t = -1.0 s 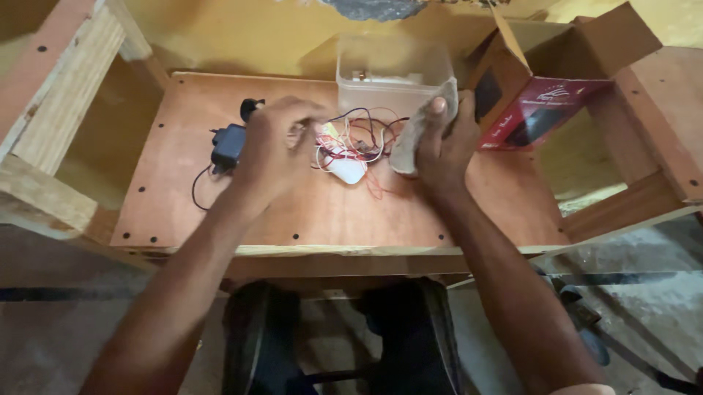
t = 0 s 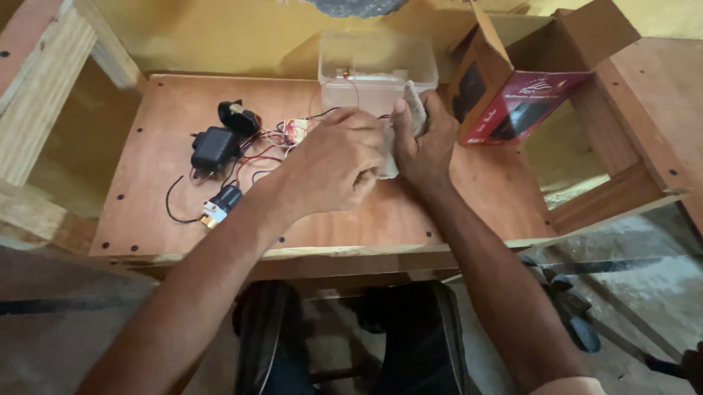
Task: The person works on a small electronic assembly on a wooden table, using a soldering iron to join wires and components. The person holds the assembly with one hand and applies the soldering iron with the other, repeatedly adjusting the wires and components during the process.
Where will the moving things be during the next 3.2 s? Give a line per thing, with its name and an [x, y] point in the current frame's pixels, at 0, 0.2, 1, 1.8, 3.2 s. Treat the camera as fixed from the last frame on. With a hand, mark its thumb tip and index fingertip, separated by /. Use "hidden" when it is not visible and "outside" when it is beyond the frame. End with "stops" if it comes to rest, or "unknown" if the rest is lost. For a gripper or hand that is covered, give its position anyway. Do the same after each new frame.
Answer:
small circuit board assembly with wires: [299, 136] [320, 136] [344, 140] [349, 147] [358, 145]
left hand: [364, 173]/[367, 173] [354, 172]/[356, 160] [343, 161]/[343, 151] [347, 147]/[353, 141] [359, 167]/[364, 135]
right hand: [399, 101]/[406, 115] [398, 101]/[405, 113] [396, 101]/[408, 116] [397, 102]/[407, 115] [416, 95]/[420, 103]

